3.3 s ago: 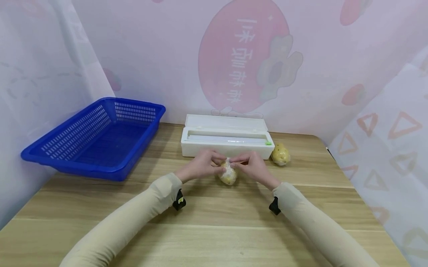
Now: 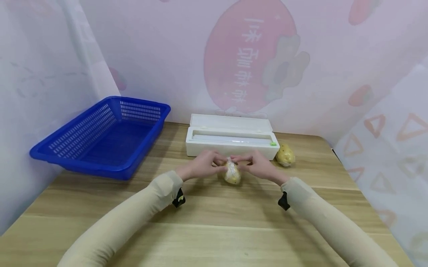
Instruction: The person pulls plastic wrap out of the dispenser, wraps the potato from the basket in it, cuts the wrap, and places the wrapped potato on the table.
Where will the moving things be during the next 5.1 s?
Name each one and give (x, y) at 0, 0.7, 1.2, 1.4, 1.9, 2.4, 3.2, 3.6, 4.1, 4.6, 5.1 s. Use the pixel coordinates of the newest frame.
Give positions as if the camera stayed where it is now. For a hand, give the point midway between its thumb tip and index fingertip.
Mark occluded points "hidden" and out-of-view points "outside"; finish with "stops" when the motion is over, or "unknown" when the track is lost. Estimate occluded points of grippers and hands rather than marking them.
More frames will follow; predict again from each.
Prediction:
left hand: (220, 164) (219, 170) (222, 168) (223, 169) (224, 170) (223, 169) (223, 180) (223, 180) (223, 178) (221, 178) (216, 175)
right hand: (226, 164) (224, 169) (225, 167) (226, 167) (227, 168) (226, 169) (224, 178) (224, 181) (223, 179) (223, 177) (234, 171)

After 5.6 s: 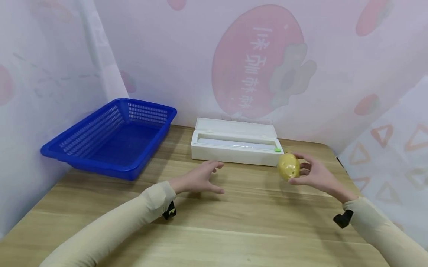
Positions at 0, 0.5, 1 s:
yellow potato in plastic wrap: (288, 167) (311, 159) hidden
right hand: (281, 166) (303, 158) unknown

